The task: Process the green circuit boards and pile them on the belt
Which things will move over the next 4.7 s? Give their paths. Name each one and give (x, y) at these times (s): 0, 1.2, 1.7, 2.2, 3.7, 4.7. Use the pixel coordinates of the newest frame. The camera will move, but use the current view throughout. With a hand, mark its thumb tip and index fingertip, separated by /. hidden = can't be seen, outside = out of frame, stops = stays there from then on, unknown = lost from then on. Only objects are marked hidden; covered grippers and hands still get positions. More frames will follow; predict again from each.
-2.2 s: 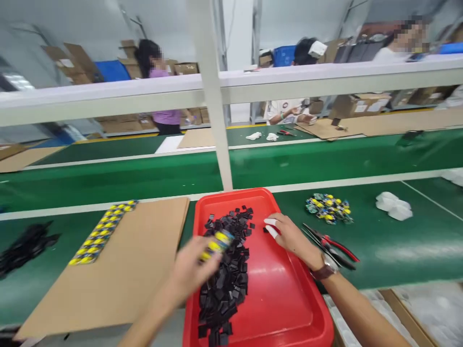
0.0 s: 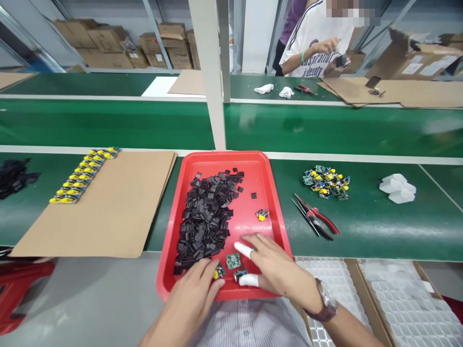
small green circuit board with yellow part: (262, 215) (262, 215) (257, 231) (251, 250) (242, 255) (165, 210)
small green circuit board with yellow part: (218, 272) (245, 270) stops
left hand: (221, 276)/(225, 261) (248, 254)/(253, 243) (256, 230)/(269, 229) (251, 258)/(259, 238) (246, 261)/(252, 249) (166, 217)/(166, 215)
right hand: (243, 279)/(237, 248) (298, 228)/(294, 219) (293, 240)/(293, 234) (267, 258)/(267, 251) (254, 253)/(252, 254) (307, 233)/(312, 217)

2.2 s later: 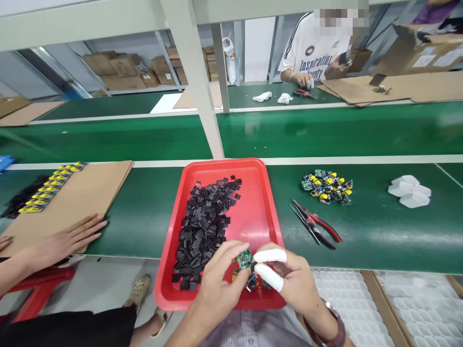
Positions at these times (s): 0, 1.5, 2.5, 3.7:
small green circuit board with yellow part: (245, 258) (239, 263) (168, 218) (195, 206)
left hand: (243, 266)/(250, 246) (239, 270)/(243, 257) (166, 225)/(166, 223) unknown
right hand: (257, 267)/(255, 260) (246, 261)/(243, 263) (305, 241)/(311, 224) (306, 232)/(310, 218)

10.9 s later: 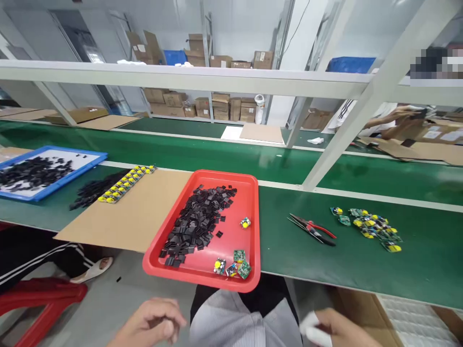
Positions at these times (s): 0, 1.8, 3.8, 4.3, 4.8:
left hand: (182, 313)/(188, 320) (235, 233)/(237, 225) unknown

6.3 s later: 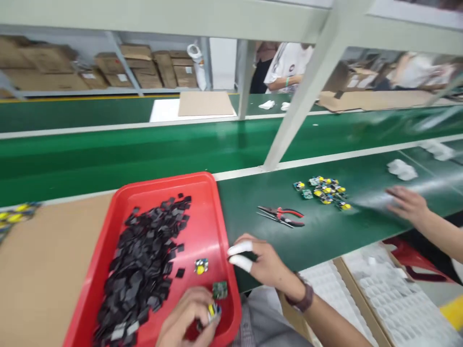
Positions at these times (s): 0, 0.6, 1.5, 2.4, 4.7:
right hand: (230, 262)/(226, 258) (222, 345)/(220, 339) (229, 289)/(228, 292) (219, 341)/(206, 331) (230, 265)/(219, 251)

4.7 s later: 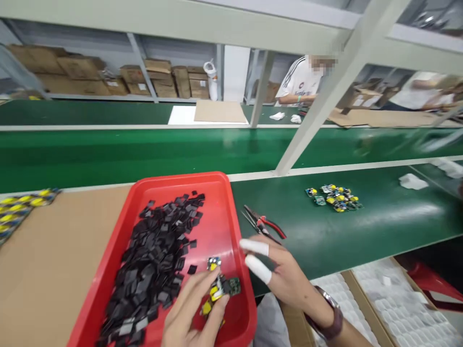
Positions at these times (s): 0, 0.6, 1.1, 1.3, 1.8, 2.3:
small green circuit board with yellow part: (217, 291) (222, 327) (234, 330) (236, 331) (241, 343) outside
left hand: (219, 303)/(221, 279) (223, 335)/(230, 312) (233, 334)/(240, 313) (234, 337)/(243, 313) outside/(249, 326) outside/(249, 330)
right hand: (248, 260)/(237, 245) (245, 318)/(244, 313) (246, 323)/(246, 317) (248, 323)/(249, 318) outside/(252, 323) outside/(242, 327)

